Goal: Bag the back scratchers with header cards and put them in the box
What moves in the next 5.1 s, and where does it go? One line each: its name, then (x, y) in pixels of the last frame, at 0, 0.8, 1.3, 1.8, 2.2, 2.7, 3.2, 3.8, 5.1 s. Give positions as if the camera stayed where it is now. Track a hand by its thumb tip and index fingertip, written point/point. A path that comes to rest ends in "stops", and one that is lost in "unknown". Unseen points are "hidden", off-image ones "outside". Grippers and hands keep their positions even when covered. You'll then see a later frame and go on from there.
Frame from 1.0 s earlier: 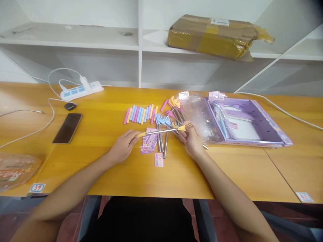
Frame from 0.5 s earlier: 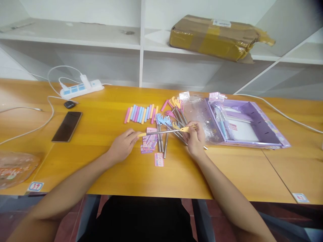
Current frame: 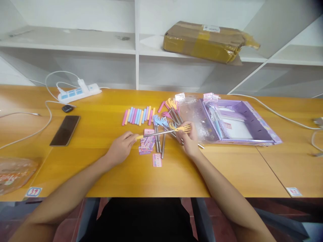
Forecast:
yellow telescopic back scratcher: (159, 133) (154, 139) (151, 143) (155, 144) (154, 143) (154, 144) (152, 145) (154, 145) (169, 136)
left hand: (135, 139)/(140, 136) (136, 143)/(141, 139) (137, 146)/(144, 141) (139, 148)/(145, 143) (139, 147)/(144, 143) (139, 147)/(144, 143) (139, 148)/(144, 144) (141, 148)/(146, 144) (72, 144)/(64, 136)
right hand: (180, 128)/(182, 128) (168, 138)/(173, 136) (161, 146)/(167, 141) (165, 147)/(169, 141) (166, 145)/(167, 138) (165, 144)/(165, 141) (163, 147)/(164, 143) (164, 146)/(165, 143) (183, 130)/(185, 133)

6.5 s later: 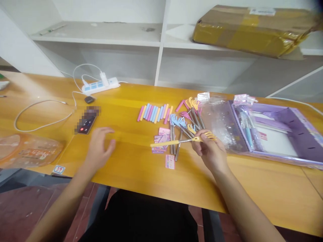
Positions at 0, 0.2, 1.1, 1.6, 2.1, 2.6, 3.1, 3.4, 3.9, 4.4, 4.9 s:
yellow telescopic back scratcher: (183, 141) (177, 148) (169, 145) (168, 143) (164, 147) (178, 152) (185, 169) (184, 167) (174, 157) (166, 157) (166, 157)
left hand: (113, 139)/(114, 132) (159, 155)/(161, 146) (156, 147)/(158, 145) (157, 146)/(158, 144) (156, 147)/(156, 146) (115, 143)/(119, 143) (115, 155)/(116, 152) (116, 156)/(119, 152) (147, 159)/(147, 154) (158, 158)/(160, 154) (157, 155)/(157, 154)
right hand: (202, 133)/(197, 138) (191, 140)/(188, 142) (187, 145)/(186, 147) (183, 141)/(180, 138) (174, 150)/(171, 150) (279, 180)/(266, 172) (284, 197)/(276, 186) (280, 192)/(274, 181) (214, 168)/(207, 159) (187, 162)/(181, 158) (181, 163)/(176, 159)

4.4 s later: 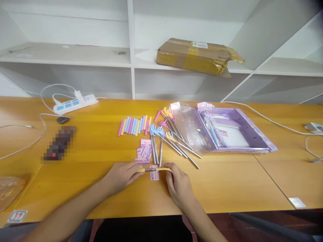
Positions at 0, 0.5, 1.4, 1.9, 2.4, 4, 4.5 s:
yellow telescopic back scratcher: (149, 170) (149, 170) (164, 176) (164, 178) (171, 173) (149, 180) (165, 174)
left hand: (142, 173)/(144, 168) (140, 171)/(141, 168) (87, 180)/(89, 174) (91, 180)/(93, 176) (104, 179)/(107, 175) (136, 181)/(136, 178) (80, 178)/(85, 170)
right hand: (170, 171)/(164, 168) (163, 173)/(158, 170) (246, 179)/(239, 174) (240, 177)/(237, 174) unknown

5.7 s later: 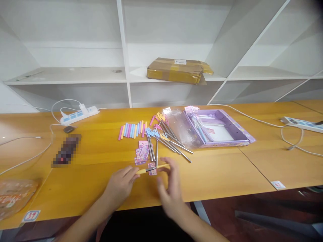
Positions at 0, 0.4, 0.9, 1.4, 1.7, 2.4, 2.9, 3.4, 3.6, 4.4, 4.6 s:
yellow telescopic back scratcher: (150, 169) (147, 142) (140, 140) (139, 141) (142, 142) (157, 142) (149, 149) (148, 153) (148, 153) (129, 147) (125, 142)
clear plastic sleeve bag: hidden hidden (181, 124) (176, 117) (141, 139) (136, 152) (109, 137) (114, 137) (115, 141) (119, 140) (117, 137)
left hand: (132, 174)/(135, 170) (137, 149)/(134, 156) (134, 150)/(135, 144) (135, 152)/(140, 153) (143, 157)/(145, 154) (144, 159)/(143, 162) (120, 138)/(121, 143) (123, 139)/(124, 143) (130, 142)/(131, 145) (136, 150)/(138, 154) (130, 145)/(132, 151)
right hand: (169, 173)/(173, 157) (178, 126)/(177, 125) (180, 131)/(184, 129) (178, 125)/(178, 125) (150, 148)/(154, 151) (157, 140)/(155, 146) (150, 151)/(148, 154) (148, 153)/(150, 160) (148, 152)/(145, 145) (144, 160)/(141, 151) (145, 159)/(143, 155)

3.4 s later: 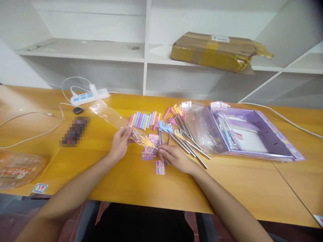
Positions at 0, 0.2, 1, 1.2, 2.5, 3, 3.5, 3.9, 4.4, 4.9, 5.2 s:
yellow telescopic back scratcher: (158, 149) (158, 148) (138, 139) (133, 133) (130, 134) (131, 138) (132, 134) (138, 135) (140, 137) (144, 140) (147, 143)
clear plastic sleeve bag: (122, 125) (123, 129) (127, 129) (126, 126) (126, 133) (127, 136) (128, 132) (136, 133) (138, 133) (142, 137) (146, 139)
left hand: (132, 129)/(132, 133) (139, 134)/(139, 136) (146, 143)/(147, 147) (139, 137)/(140, 144) (145, 142)/(149, 145) (147, 146)/(150, 148) (145, 142)/(147, 146) (150, 147)/(149, 153) (155, 162)/(154, 160) (155, 163)/(153, 164) (155, 163)/(156, 165)
right hand: (159, 150)/(159, 156) (159, 148)/(155, 139) (154, 156)/(150, 144) (155, 156)/(152, 150) (152, 161)/(159, 153) (156, 153)/(162, 151) (162, 153)/(156, 146) (156, 158)/(156, 156) (153, 157)/(156, 149) (154, 159)/(159, 159) (155, 160)/(158, 161)

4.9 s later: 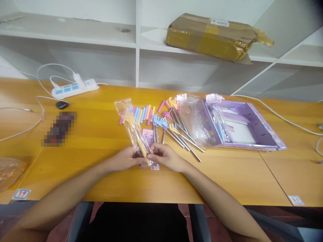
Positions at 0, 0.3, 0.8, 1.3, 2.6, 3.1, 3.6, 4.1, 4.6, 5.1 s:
yellow telescopic back scratcher: (137, 136) (141, 140) (147, 152) (147, 189) (140, 193) stops
clear plastic sleeve bag: (135, 133) (139, 136) (146, 151) (147, 189) (140, 190) stops
pink and purple header card: hidden hidden hidden hidden (146, 140) (157, 136) (150, 141) (147, 143) stops
left hand: (149, 161)/(147, 161) (149, 161)/(150, 163) (148, 182)/(152, 182) (144, 151)/(144, 148) (138, 139)/(135, 140) (140, 141)/(137, 139) (142, 145)/(139, 141) (145, 151)/(143, 139) (144, 150)/(143, 139) (142, 148)/(142, 138)
right hand: (147, 157)/(153, 156) (149, 158)/(152, 158) (151, 159)/(150, 157) (143, 176)/(141, 168) (150, 146)/(145, 136) (160, 139)/(160, 134) (154, 144)/(154, 144) (153, 144)/(151, 143) (154, 145)/(148, 142) (155, 145)/(151, 143)

